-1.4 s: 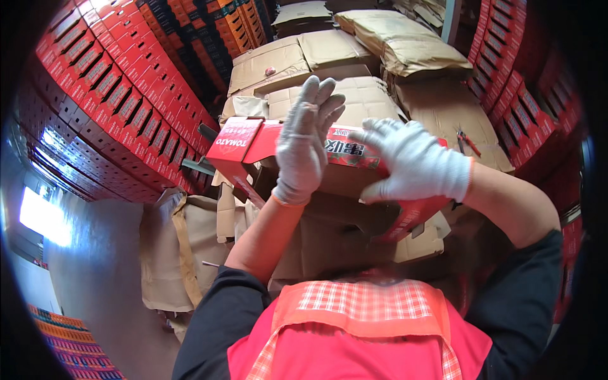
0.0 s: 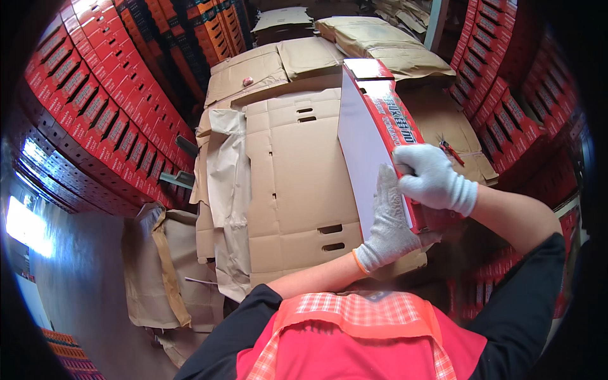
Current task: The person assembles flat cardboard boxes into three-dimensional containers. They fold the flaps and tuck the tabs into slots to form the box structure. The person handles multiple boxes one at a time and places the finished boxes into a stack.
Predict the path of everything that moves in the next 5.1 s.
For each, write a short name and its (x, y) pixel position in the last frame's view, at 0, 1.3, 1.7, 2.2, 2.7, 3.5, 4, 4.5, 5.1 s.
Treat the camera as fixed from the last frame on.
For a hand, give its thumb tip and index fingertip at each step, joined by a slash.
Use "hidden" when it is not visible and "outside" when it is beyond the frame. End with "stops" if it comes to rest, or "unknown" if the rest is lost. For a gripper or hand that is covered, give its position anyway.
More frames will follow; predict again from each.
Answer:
red cardboard tomato box: (385, 152) (468, 267) (443, 307) (435, 306) (433, 306) (425, 303) hidden hidden hidden
red cardboard tomato box: (299, 185) (299, 185) (299, 185) (299, 185) (299, 185) (299, 185) (325, 193) stops
left hand: (435, 234)/(397, 166) (350, 329)/(362, 321) (378, 337)/(385, 333) (383, 330)/(386, 329) (384, 330)/(387, 327) (294, 250)/(277, 228) (243, 205)/(243, 207) (310, 205)/(290, 192) (280, 214)/(276, 213)
right hand: (401, 179)/(405, 172) (414, 317)/(445, 298) (410, 335)/(427, 323) (402, 333)/(417, 323) (402, 334)/(415, 323) (412, 246)/(412, 237) (394, 194)/(408, 180) (332, 224)/(341, 199) (383, 201)/(383, 185)

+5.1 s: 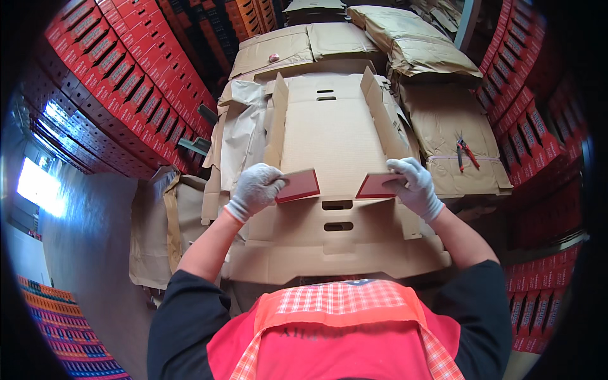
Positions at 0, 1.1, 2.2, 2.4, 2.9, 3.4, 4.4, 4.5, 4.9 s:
red cardboard tomato box: (331, 166) (353, 136) (288, 155) (281, 166) (314, 138) (364, 133) (352, 129) (345, 134) (344, 180)
left hand: (284, 182)/(281, 180) (302, 213)/(314, 206) (378, 194)/(354, 140) (373, 191)/(345, 136) (283, 272)/(283, 210) (381, 221)/(383, 165) (389, 226)/(344, 157) (387, 239)/(357, 175) (251, 189)/(262, 165)
right hand: (388, 184)/(390, 167) (414, 149)/(406, 105) (388, 121)/(401, 125) (348, 110)/(350, 112) (389, 117)/(380, 88) (429, 140)/(419, 146) (343, 88)/(347, 89) (327, 111)/(329, 104) (407, 172)/(400, 164)

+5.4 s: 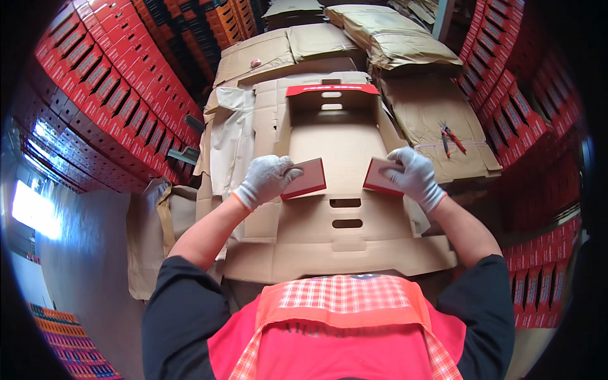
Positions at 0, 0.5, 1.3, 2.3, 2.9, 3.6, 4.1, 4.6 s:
red cardboard tomato box: (337, 171) (328, 177) (294, 173) (287, 172) (315, 150) (378, 128) (324, 122) (342, 172)
left hand: (298, 181)/(288, 178) (268, 230)/(276, 213) (354, 241)/(360, 239) (378, 192)/(350, 118) (293, 256)/(261, 193) (423, 233)/(382, 150) (344, 224)/(312, 167) (246, 220)/(240, 198)
right hand: (384, 176)/(393, 163) (390, 235)/(381, 212) (348, 171)/(320, 140) (347, 121)/(359, 122) (385, 151)/(381, 154) (393, 177)/(406, 165) (292, 157)/(291, 136) (330, 231)/(329, 205)

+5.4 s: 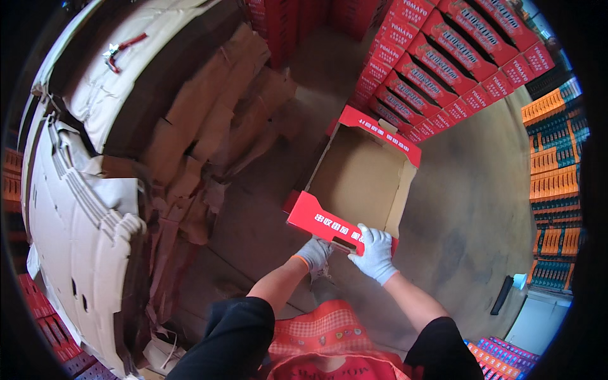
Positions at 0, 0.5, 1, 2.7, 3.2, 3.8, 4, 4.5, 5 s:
red cardboard tomato box: (359, 182) (351, 174) (340, 226) hidden hidden hidden hidden hidden hidden
red cardboard tomato box: (71, 247) (71, 247) (71, 247) (49, 282) (60, 256) hidden hidden hidden (30, 284)
left hand: (324, 258)/(329, 245) (334, 282)/(340, 264) (97, 312)/(82, 309) (86, 347)/(84, 338) (86, 326)/(79, 314) (107, 315)/(107, 289) unknown
right hand: (350, 255)/(361, 225) (350, 243)/(349, 219) (87, 217)/(84, 187) (74, 290)/(60, 278) (83, 237)/(76, 193) unknown

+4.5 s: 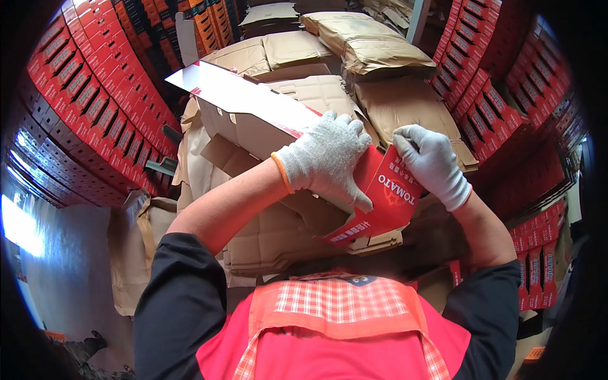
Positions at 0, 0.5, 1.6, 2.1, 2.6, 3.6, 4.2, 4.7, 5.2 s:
red cardboard tomato box: (295, 157) (286, 155) (306, 144) (341, 132) (329, 132) (316, 174) (309, 170) (313, 142) (270, 178)
left hand: (362, 205)/(350, 148) (364, 208)/(354, 157) (328, 243)/(331, 193) (396, 227)/(357, 156) (368, 231)/(318, 169) (277, 196)/(269, 192) (253, 205)/(246, 186) (305, 218)/(316, 214) (339, 186)/(300, 139)
right hand: (396, 137)/(398, 133) (386, 149)/(394, 149) (352, 181)/(351, 192) (362, 191)/(373, 169) (315, 84)/(319, 80) (360, 190)/(365, 176) (357, 202)/(363, 174) (358, 139)/(336, 101) (330, 122)/(338, 101)

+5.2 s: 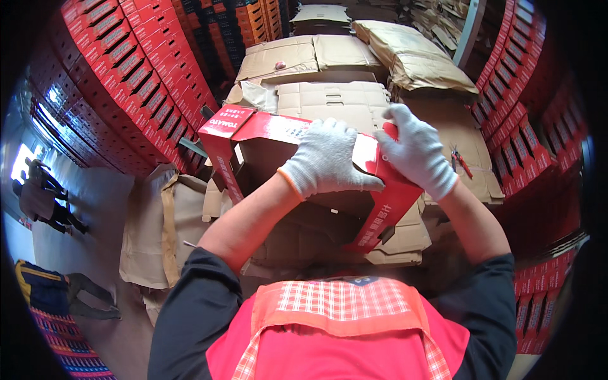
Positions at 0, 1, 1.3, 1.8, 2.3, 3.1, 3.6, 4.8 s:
red cardboard tomato box: (313, 176) (305, 184) (337, 140) (385, 133) (373, 137) (355, 127) (302, 161) (443, 325)
left hand: (379, 195)/(348, 143) (306, 157)/(299, 109) (281, 268)/(257, 191) (402, 218)/(405, 152) (412, 224)/(389, 156) (364, 209)/(339, 144) (300, 232)/(297, 204) (384, 342)/(392, 339)
right hand: (380, 132)/(390, 113) (344, 175)/(336, 134) (399, 132)/(393, 129) (430, 145)/(427, 133) (385, 163)/(388, 156) (366, 116)/(355, 94) (312, 220)/(304, 189) (403, 350)/(425, 340)

